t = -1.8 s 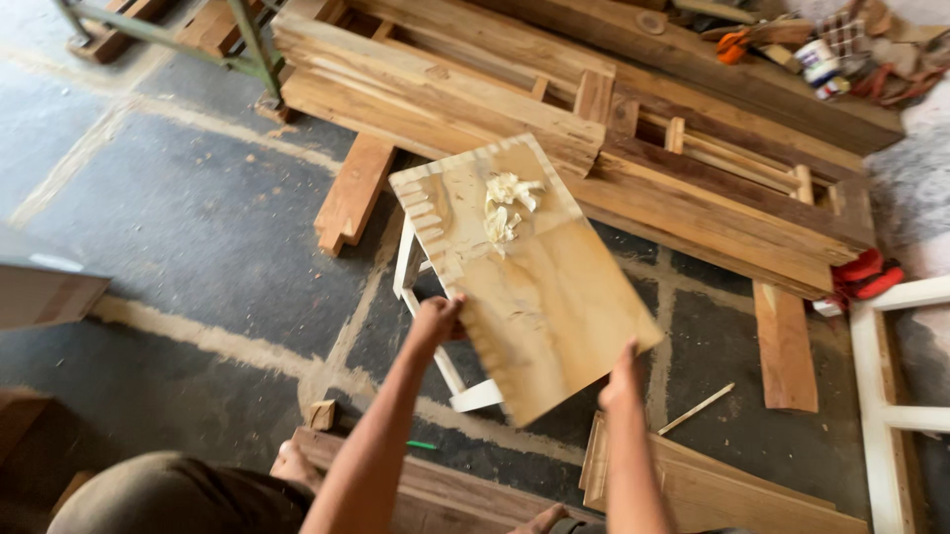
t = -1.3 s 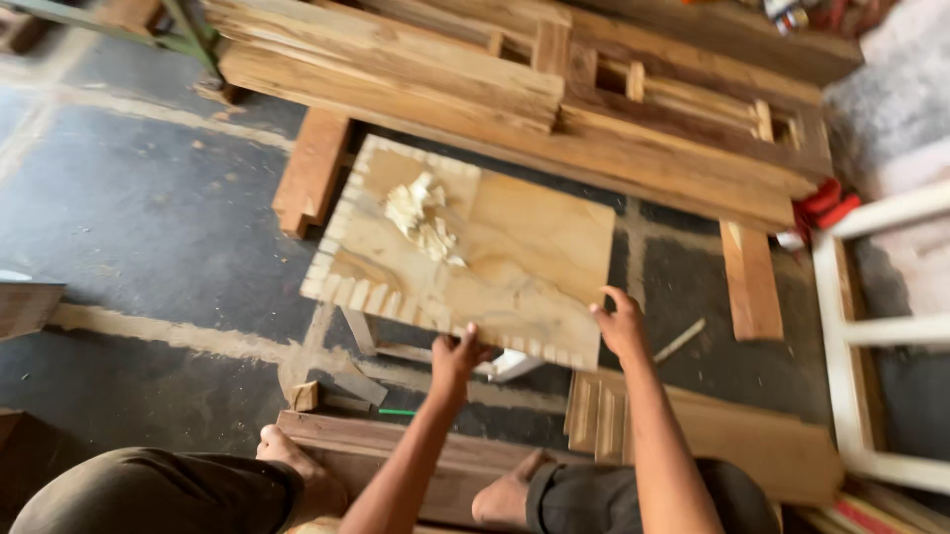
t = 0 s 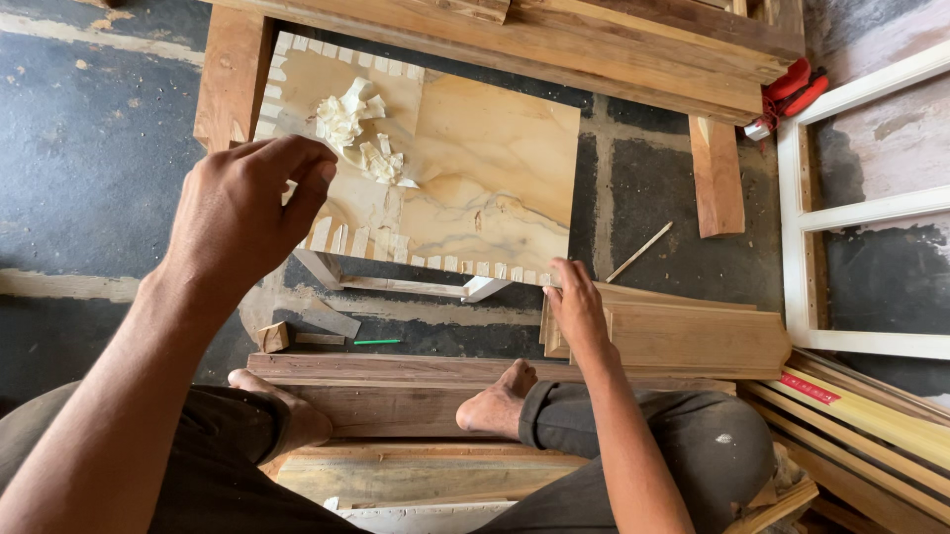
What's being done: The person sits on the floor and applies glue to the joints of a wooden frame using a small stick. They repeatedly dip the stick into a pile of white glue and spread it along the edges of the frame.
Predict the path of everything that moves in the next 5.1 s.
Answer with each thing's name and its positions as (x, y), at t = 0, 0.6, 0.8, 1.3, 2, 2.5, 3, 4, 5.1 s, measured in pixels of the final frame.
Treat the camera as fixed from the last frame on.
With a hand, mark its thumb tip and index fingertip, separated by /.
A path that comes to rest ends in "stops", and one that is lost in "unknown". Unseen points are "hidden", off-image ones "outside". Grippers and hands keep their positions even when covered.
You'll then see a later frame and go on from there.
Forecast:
small crumpled piece of masking tape: hidden hidden hidden hidden (540, 313) (568, 298) (563, 291) (558, 286) (578, 294)
left hand: (329, 161)/(324, 165) (321, 160)/(320, 164) (326, 160)/(323, 163) (329, 158)/(326, 161) (352, 174)/(349, 178) (402, 203)/(393, 202) (400, 198)/(390, 200) (399, 199)/(390, 202) (407, 198)/(400, 203)
right hand: (546, 286)/(553, 263) (558, 279)/(560, 275) (559, 272)/(562, 272) (556, 279)/(559, 274) (551, 313)/(557, 311) (566, 301)/(574, 293) (561, 291)/(566, 289) (556, 288)/(560, 287) (577, 293)/(582, 290)

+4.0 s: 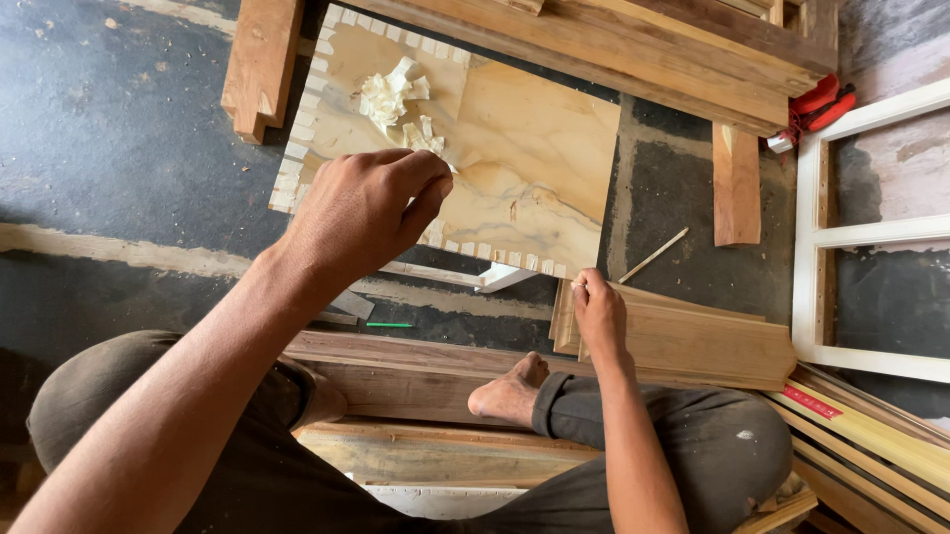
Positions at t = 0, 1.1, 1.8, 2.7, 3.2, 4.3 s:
small crumpled piece of masking tape: (579, 283) (599, 292) (609, 290) (577, 292) stops
right hand: (577, 285)/(582, 284) (598, 292)/(603, 289) (608, 290)/(607, 289) (585, 288)/(581, 285) stops

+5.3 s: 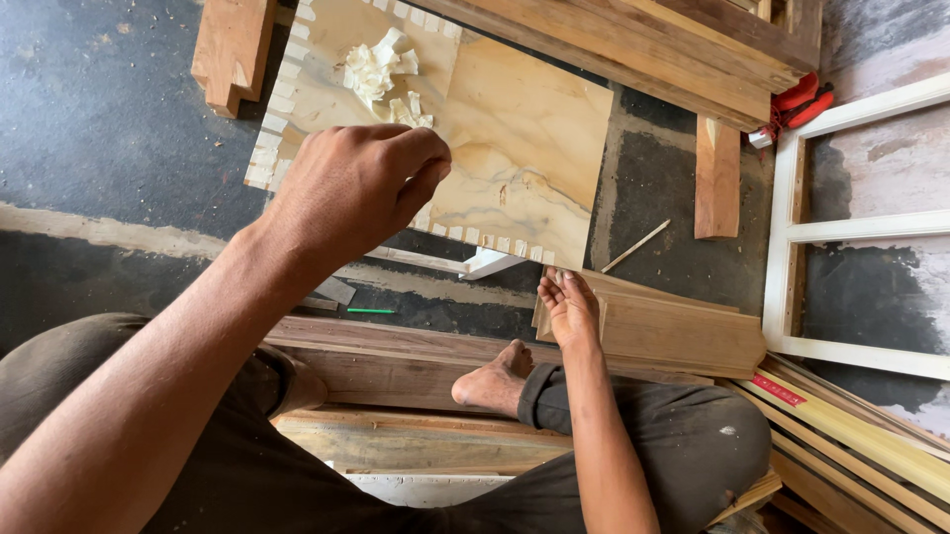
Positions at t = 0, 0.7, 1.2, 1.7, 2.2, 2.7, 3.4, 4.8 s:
small crumpled piece of masking tape: (560, 277) (577, 286) (468, 140) (419, 108) (439, 108) hidden hidden hidden
left hand: (445, 163)/(433, 163) (445, 161)/(433, 160) (362, 74)/(358, 84) (298, 20)/(291, 44) outside/(255, 21) (254, 3)/(256, 30) (321, 65)/(322, 76) (476, 352)/(470, 337)
right hand: (568, 273)/(564, 270) (576, 283)/(576, 286) (475, 139)/(468, 132) (433, 122)/(416, 100) (435, 107)/(443, 90) (491, 145)/(495, 135) (528, 247)/(536, 227) (541, 263)/(551, 244)

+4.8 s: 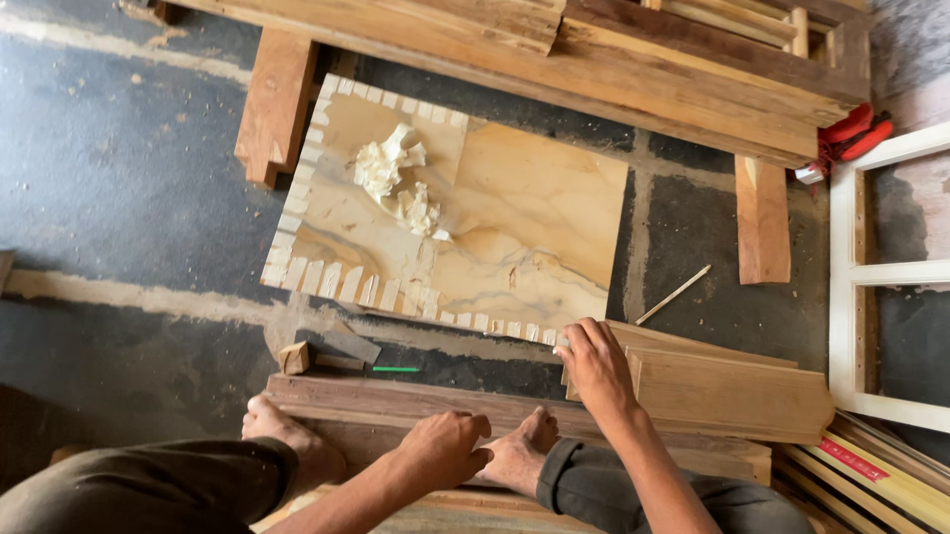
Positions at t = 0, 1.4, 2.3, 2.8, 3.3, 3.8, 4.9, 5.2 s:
small bunch of masking tape strips: hidden hidden hidden hidden (511, 384) (497, 397) hidden hidden
left hand: (486, 458)/(482, 438) (490, 450)/(482, 432) (482, 427)/(477, 411) (479, 422)/(470, 410) (506, 405)/(508, 387) (499, 392)/(489, 391) (489, 383)/(483, 386) (489, 379)/(483, 382)
right hand: (557, 355)/(566, 335) (556, 347)/(561, 333) (569, 328)/(568, 313) (566, 356)/(563, 355) (525, 395)/(525, 395) (559, 350)/(560, 333) (564, 335)/(567, 321) (561, 318)/(563, 320)

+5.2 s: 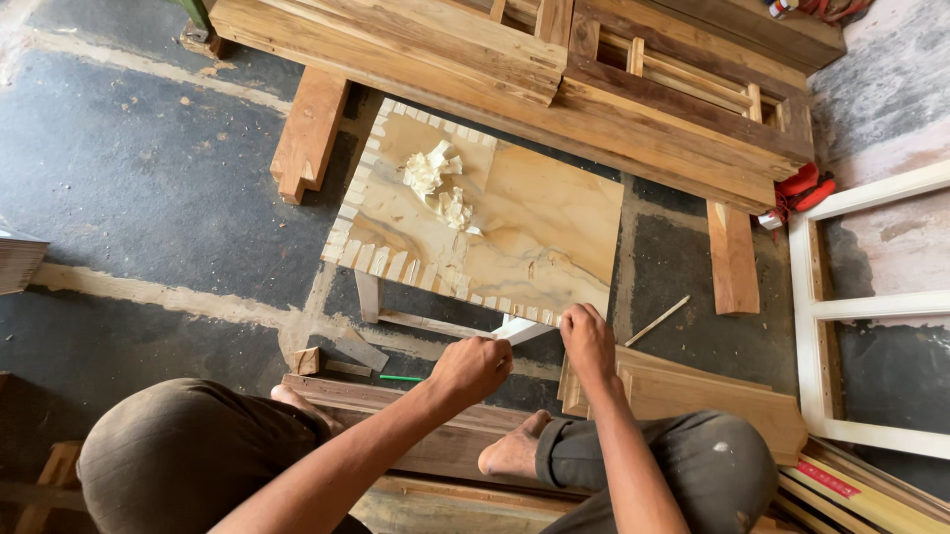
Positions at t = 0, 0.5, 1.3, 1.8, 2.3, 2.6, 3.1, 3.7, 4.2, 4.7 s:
small bunch of masking tape strips: hidden (493, 361) (495, 347) (496, 350) (480, 348) (482, 347) (482, 344) (485, 349) (481, 336) (493, 349)
left hand: (506, 360)/(499, 364) (498, 368)/(495, 362) (498, 346)/(492, 353) (494, 350)/(488, 360) (482, 335)/(480, 344) (486, 337)/(482, 342) (484, 336)/(482, 342) (486, 337)/(485, 343) (487, 340)/(479, 325) (491, 335)/(489, 335)
right hand: (569, 316)/(570, 318) (562, 352)/(569, 349) (554, 347)/(552, 355) (516, 353)/(512, 360) (534, 340)/(543, 328) (539, 331)/(544, 314) (544, 333)/(550, 320) (551, 322)/(551, 317) (539, 360)/(540, 351) (500, 374)/(506, 375)

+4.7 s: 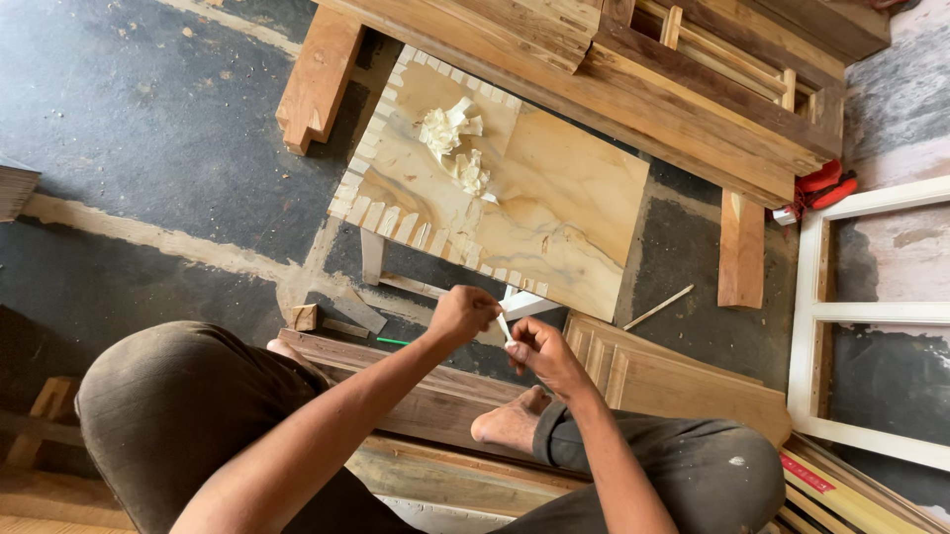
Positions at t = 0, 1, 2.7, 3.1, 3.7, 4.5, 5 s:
small bunch of masking tape strips: (502, 322) (448, 157) hidden hidden hidden hidden hidden
left hand: (500, 308)/(498, 307) (452, 153)/(450, 157) unknown
right hand: (508, 348)/(514, 348) (520, 322)/(523, 312) (532, 284)/(539, 278) (532, 294)/(536, 286) (529, 329)/(532, 326) (536, 304)/(538, 292) (536, 303)/(542, 299)

